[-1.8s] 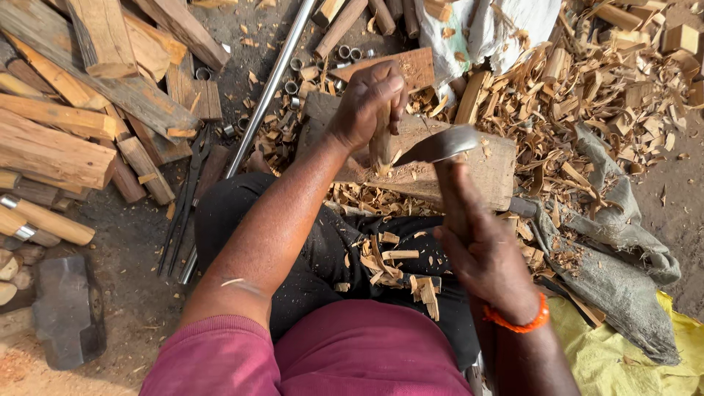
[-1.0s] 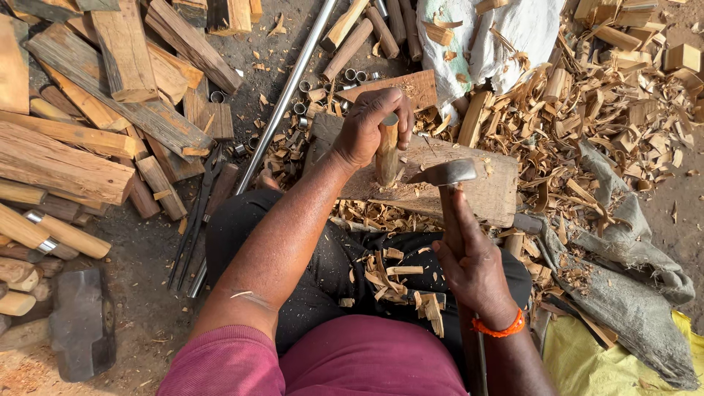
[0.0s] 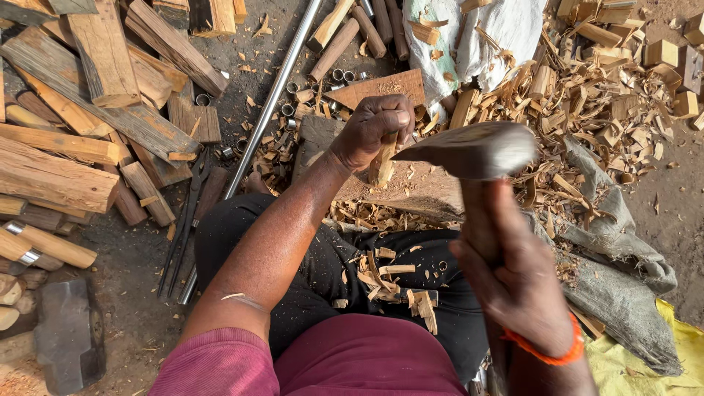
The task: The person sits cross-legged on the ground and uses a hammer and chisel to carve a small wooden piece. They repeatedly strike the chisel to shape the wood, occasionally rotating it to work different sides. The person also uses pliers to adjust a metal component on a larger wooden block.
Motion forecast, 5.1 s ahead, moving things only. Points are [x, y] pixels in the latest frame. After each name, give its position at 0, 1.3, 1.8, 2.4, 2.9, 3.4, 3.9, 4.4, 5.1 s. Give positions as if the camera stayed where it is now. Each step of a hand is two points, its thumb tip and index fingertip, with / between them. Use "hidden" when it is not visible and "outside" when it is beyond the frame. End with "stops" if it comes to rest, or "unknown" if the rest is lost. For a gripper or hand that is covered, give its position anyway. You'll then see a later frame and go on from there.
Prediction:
long-handled adze hammer: [480, 209] [504, 202] [458, 192] [473, 207] [477, 198] [498, 205] [467, 209] [443, 207] [429, 205]
left hand: [404, 116]/[396, 133] [406, 117]/[401, 134] [402, 113]/[399, 131] [406, 114]/[402, 130] [410, 117]/[406, 132] [395, 109]/[393, 137] stops
right hand: [458, 249]/[495, 175] [475, 247]/[528, 169] [442, 245]/[474, 176] [456, 253]/[494, 180] [456, 243]/[494, 177] [470, 244]/[521, 164] [445, 247]/[484, 179] [433, 248]/[457, 186] [421, 250]/[433, 188]

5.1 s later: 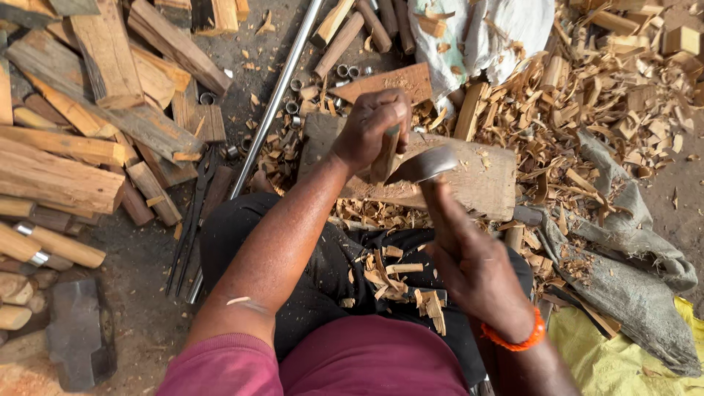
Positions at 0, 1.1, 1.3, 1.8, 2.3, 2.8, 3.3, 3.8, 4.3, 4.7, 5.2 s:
long-handled adze hammer: [438, 204] [448, 187] [448, 187] [456, 194] [457, 193] [458, 193] [438, 205] [448, 202] [444, 201] [494, 209] [472, 204]
small carved wooden handle: [386, 152] [379, 87] [380, 98] [385, 131] [384, 146] [387, 149] [389, 148] [387, 147] [388, 148] stops
left hand: [399, 106]/[399, 125] [390, 124]/[395, 72] [392, 119]/[400, 85] [385, 102]/[390, 93] [395, 109]/[399, 125] [400, 112]/[400, 129] [402, 112]/[404, 129] [400, 111]/[402, 127] [405, 112]/[403, 127] stops
right hand: [430, 250]/[442, 187] [436, 223]/[457, 169] [434, 222]/[456, 169] [438, 230]/[468, 175] [446, 234]/[469, 172] [438, 241]/[465, 167] [427, 250]/[445, 182] [434, 252]/[452, 184] [435, 243]/[449, 180] [467, 249]/[512, 175] [452, 248]/[486, 178]

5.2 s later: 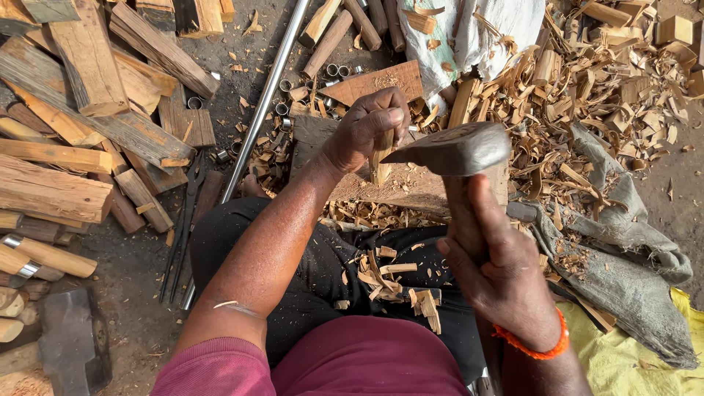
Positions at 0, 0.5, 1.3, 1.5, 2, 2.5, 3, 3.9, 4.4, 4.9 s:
long-handled adze hammer: [464, 204] [448, 201] [486, 196] [422, 204] [421, 205] [427, 204] [438, 198] [440, 205] [467, 196] [482, 187]
small carved wooden handle: [382, 152] [383, 152] [379, 151] [374, 143] [382, 139] [383, 133] [372, 142] [372, 147] [375, 129] [361, 141]
left hand: [397, 114]/[395, 124] [396, 120]/[394, 128] [392, 114]/[391, 131] [385, 106]/[388, 129] [407, 112]/[401, 123] [402, 96]/[397, 112] [385, 97]/[387, 108] [378, 103]/[378, 114] [358, 80]/[383, 79] [361, 122]/[340, 112]
right hand: [445, 248]/[477, 177] [437, 242]/[463, 171] [466, 242]/[505, 172] [419, 239]/[428, 170] [418, 241]/[429, 175] [416, 239]/[430, 174] [425, 242]/[444, 175] [427, 243]/[446, 175] [450, 232]/[474, 172] [459, 210]/[496, 160]

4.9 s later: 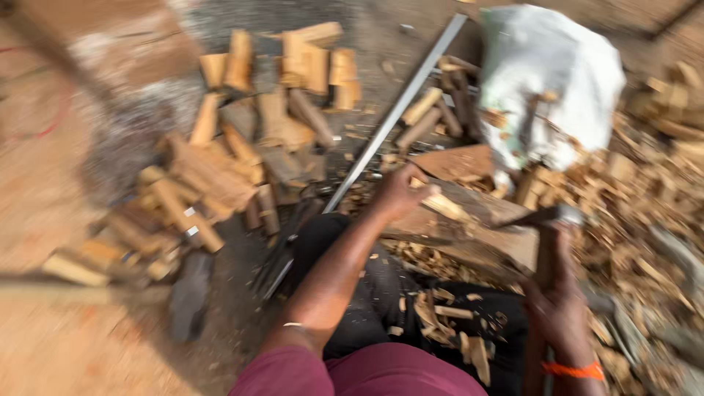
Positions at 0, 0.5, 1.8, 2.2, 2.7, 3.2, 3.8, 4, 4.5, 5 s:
long-handled adze hammer: [550, 259] [553, 238] [561, 262] [567, 264] [546, 273] [536, 266] [565, 294] [550, 299] [554, 306] [554, 299]
small carved wooden handle: [440, 202] [162, 168] [83, 276] stops
dark-faced wood block with nails: [266, 64] [266, 64] [266, 64] [266, 64] [266, 65] [406, 144] [450, 199] [447, 202] [446, 203] [454, 209]
left hand: [441, 189]/[424, 181] [177, 189]/[181, 192] [295, 139]/[264, 136] [291, 130]/[253, 120] [283, 92]/[249, 90] [355, 173]/[350, 158] [413, 222]/[403, 182] [406, 218]/[401, 183] [387, 218]/[384, 185] [410, 224]/[412, 194]
right hand: [526, 280]/[564, 234] [532, 260]/[569, 218] [538, 282]/[585, 241] [544, 287]/[586, 243] [519, 292]/[564, 251] [505, 285]/[551, 244] [532, 303]/[597, 272] [524, 310]/[579, 278] [525, 299]/[573, 280] [535, 302]/[573, 284]

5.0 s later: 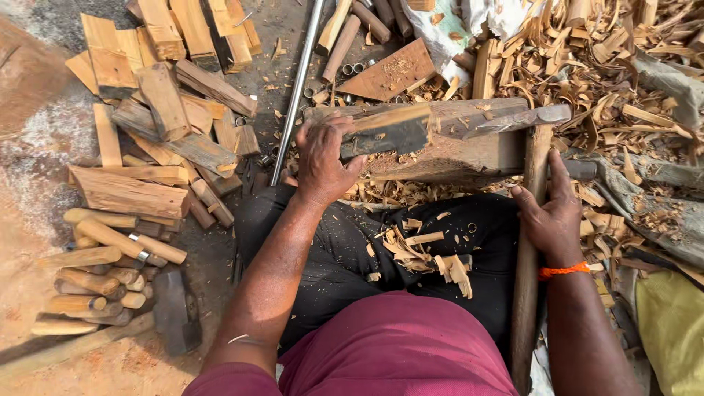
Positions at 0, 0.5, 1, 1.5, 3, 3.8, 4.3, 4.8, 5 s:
long-handled adze hammer: [535, 181] [538, 185] [538, 182] [543, 173] [535, 206] [535, 206] [535, 206] [549, 171] [551, 173]
dark-faced wood block with nails: [384, 131] [389, 135] [340, 134] [410, 115] [301, 161] [351, 90] stops
long iron tongs: [227, 193] [227, 193] [227, 193] [227, 193] [227, 193] [227, 193] [227, 193] [175, 216] [173, 223]
left hand: [361, 159]/[347, 127] [368, 160]/[359, 125] [332, 132]/[298, 85] [433, 141]/[414, 87] [297, 152]/[286, 137] [280, 134]/[272, 112] [263, 267]/[246, 258] [260, 226]/[261, 230] [258, 232]/[264, 230]
right hand: [517, 192]/[555, 157] [518, 188]/[559, 151] [517, 185]/[560, 146] [525, 185]/[566, 144] [555, 354]/[593, 333] [578, 328]/[590, 330] [593, 224]/[604, 216] [526, 202]/[567, 151] [535, 204]/[582, 152]

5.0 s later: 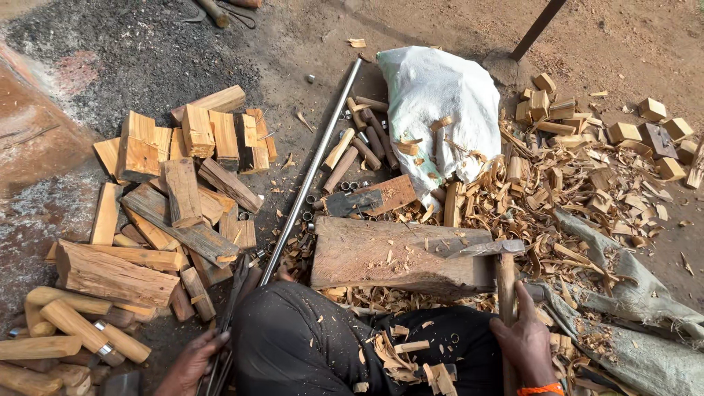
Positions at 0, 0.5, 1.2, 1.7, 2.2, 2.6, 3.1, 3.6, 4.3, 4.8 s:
long-handled adze hammer: [507, 295] [585, 286] [575, 309] stops
dark-faced wood block with nails: [353, 204] [353, 204] [353, 204] [401, 182] [408, 239] stops
long iron tongs: [229, 314] [189, 337] [300, 208] [340, 213] [381, 310] [399, 309] [403, 308] [400, 299] [407, 298] [420, 302]
left hand: [227, 328]/[232, 327] [188, 370]/[186, 362] [320, 245]/[326, 227] [359, 257]/[370, 239] [365, 349]/[376, 324] [368, 341]/[383, 317] [382, 332]/[397, 312] [380, 320]/[400, 311] [388, 335]/[401, 318] [381, 336]/[395, 312]
right hand: [495, 321]/[526, 279] [565, 299]/[592, 272] [409, 214]/[396, 184] [431, 206]/[442, 192] [427, 295]/[450, 264] [501, 328]/[518, 306] [444, 336]/[454, 309] [538, 336]/[547, 324] [515, 352]/[522, 342] [509, 354]/[515, 347]

